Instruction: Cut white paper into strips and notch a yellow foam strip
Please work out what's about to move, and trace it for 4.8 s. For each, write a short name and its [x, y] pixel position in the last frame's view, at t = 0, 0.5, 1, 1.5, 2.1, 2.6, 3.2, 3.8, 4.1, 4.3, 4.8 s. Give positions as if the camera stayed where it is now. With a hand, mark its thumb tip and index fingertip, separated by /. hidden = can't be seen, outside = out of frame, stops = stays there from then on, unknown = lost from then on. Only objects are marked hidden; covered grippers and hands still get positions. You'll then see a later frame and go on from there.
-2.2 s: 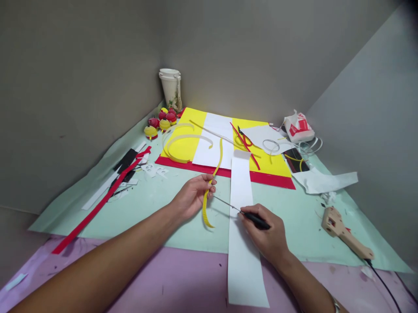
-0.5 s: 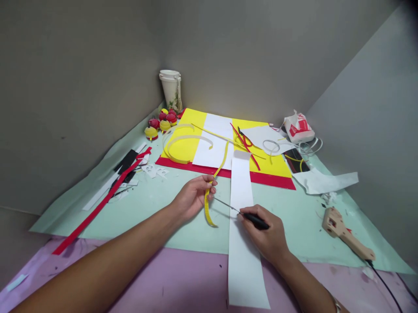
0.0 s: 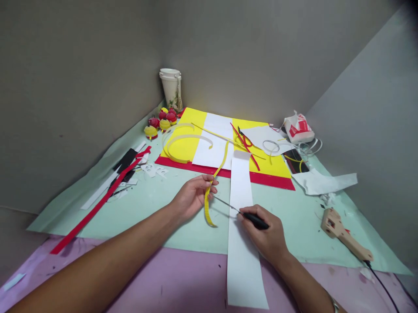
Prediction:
notched yellow foam strip: [211, 184] [213, 183] [214, 182] [214, 181] [215, 179] [217, 180] [219, 181] [219, 180] [219, 179] [217, 179] [215, 179]
black-handled scissors: [245, 215] [247, 213] [246, 211] [246, 209] [245, 209] [249, 208] stops
left hand: [211, 187]/[213, 180] [211, 186]/[214, 179] [212, 185]/[216, 179] [210, 184]/[216, 178] [211, 183]/[217, 177] [213, 184]/[220, 178] [219, 190]/[221, 176] [219, 189]/[219, 177] [220, 189]/[223, 183] [220, 189]/[222, 184] [219, 187]/[219, 184]
right hand: [242, 217]/[241, 216] [244, 214]/[243, 213] [244, 213]/[243, 211] [244, 211]/[242, 210] [243, 211]/[241, 210] [246, 209]/[244, 209] [244, 210]/[243, 210] [245, 210]/[243, 209] stops

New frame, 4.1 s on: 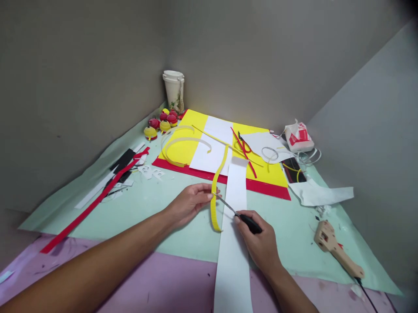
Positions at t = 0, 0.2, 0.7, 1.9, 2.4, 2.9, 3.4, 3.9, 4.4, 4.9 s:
notched yellow foam strip: [215, 186] [213, 186] [211, 185] stops
left hand: [215, 197]/[218, 190] [215, 196]/[217, 192] [214, 194]/[215, 191] [206, 190]/[210, 188] [207, 190]/[209, 188] [206, 191]/[208, 188] [206, 191]/[207, 188] [207, 191]/[208, 189] [207, 190]/[210, 189] [208, 192]/[211, 192]

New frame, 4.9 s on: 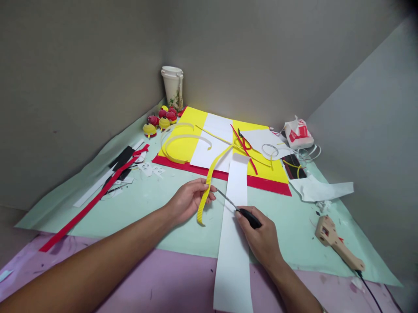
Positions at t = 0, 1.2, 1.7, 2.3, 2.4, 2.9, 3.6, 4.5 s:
notched yellow foam strip: [209, 180] [218, 182] [216, 185] [216, 188] [216, 188] [215, 188] [214, 185] [213, 184]
black-handled scissors: [241, 210] [243, 207] [242, 203] [237, 213] [238, 214] [239, 212] [233, 216] [232, 217]
left hand: [209, 189]/[212, 188] [220, 193]/[217, 193] [221, 195]/[219, 195] [222, 196]/[218, 197] [223, 197]/[219, 196] [223, 201]/[220, 198] [221, 194]/[218, 197] [220, 191]/[218, 193]
right hand: [240, 214]/[237, 212] [243, 215]/[241, 204] [255, 215]/[244, 199] [238, 225]/[235, 205] [238, 225]/[235, 205] [240, 223]/[235, 204] [237, 229]/[229, 209] [236, 230]/[229, 211]

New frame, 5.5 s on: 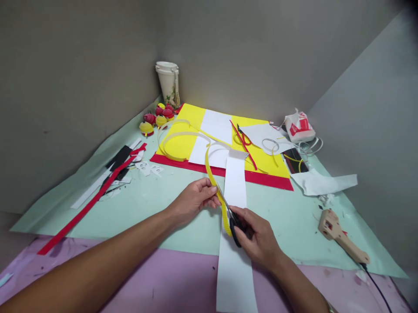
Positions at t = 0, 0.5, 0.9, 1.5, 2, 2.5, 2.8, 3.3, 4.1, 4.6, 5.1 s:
notched yellow foam strip: [212, 181] [213, 181] [213, 181] [213, 181] [213, 181] [214, 181] [215, 181] [214, 181] [217, 183] [219, 183] [210, 194]
black-handled scissors: [231, 217] [230, 215] [231, 214] [230, 215] [230, 215] [230, 215] [230, 215] [231, 215] [244, 198] [232, 205] [222, 222]
left hand: [221, 188]/[217, 192] [220, 188]/[217, 192] [221, 189]/[217, 192] [221, 190]/[218, 192] [222, 189]/[218, 192] [222, 191]/[219, 193] [223, 192]/[220, 193] [223, 192]/[219, 194] [227, 198]/[223, 200] [224, 196]/[223, 202] [211, 179]/[216, 180]
right hand: [236, 229]/[228, 210] [236, 228]/[228, 210] [236, 228]/[229, 209] [235, 228]/[228, 210] [235, 227]/[228, 210] [236, 229]/[229, 210] [235, 229]/[228, 210] [235, 228]/[228, 210] [235, 223]/[245, 190] [225, 229]/[231, 198] [220, 252]/[218, 213]

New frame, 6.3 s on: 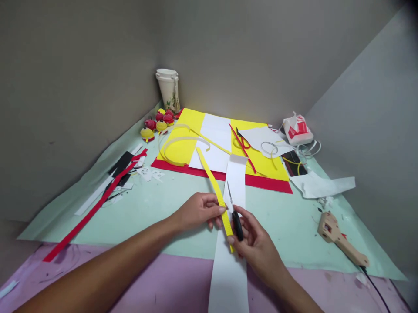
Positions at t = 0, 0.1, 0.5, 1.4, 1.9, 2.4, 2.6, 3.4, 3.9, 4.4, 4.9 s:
notched yellow foam strip: [219, 193] [218, 193] [214, 192] [211, 185] [211, 183] stops
black-handled scissors: [234, 213] [234, 213] [238, 212] [232, 225] [230, 228] stops
left hand: [228, 209]/[228, 210] [229, 210]/[227, 212] [221, 197]/[220, 202] [220, 194]/[219, 196] [217, 192]/[217, 195] [217, 191]/[217, 194] [218, 191]/[217, 195] stops
right hand: [228, 236]/[232, 207] [227, 237]/[232, 207] [244, 219]/[235, 207] [233, 237]/[227, 223] stops

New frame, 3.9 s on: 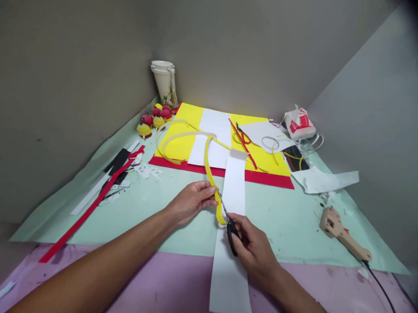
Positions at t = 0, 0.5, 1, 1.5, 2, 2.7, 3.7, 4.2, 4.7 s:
notched yellow foam strip: [211, 178] [210, 178] [211, 178] [212, 179] [212, 179] [212, 179] [217, 183] [216, 205] [212, 213]
black-handled scissors: [229, 223] [229, 223] [229, 223] [229, 220] [228, 220] [228, 218] [236, 201] [230, 217] [223, 233]
left hand: [219, 189]/[217, 193] [219, 189]/[217, 193] [220, 190]/[218, 193] [220, 191]/[218, 195] [220, 190]/[218, 195] [221, 191]/[219, 194] [227, 203]/[222, 201] [219, 193]/[220, 192] [210, 177]/[212, 179]
right hand: [234, 236]/[226, 219] [234, 236]/[226, 218] [233, 236]/[226, 219] [233, 233]/[225, 216] [232, 232]/[225, 215] [231, 232]/[225, 215] [221, 226]/[240, 191] [216, 248]/[231, 206] [214, 273]/[222, 219]

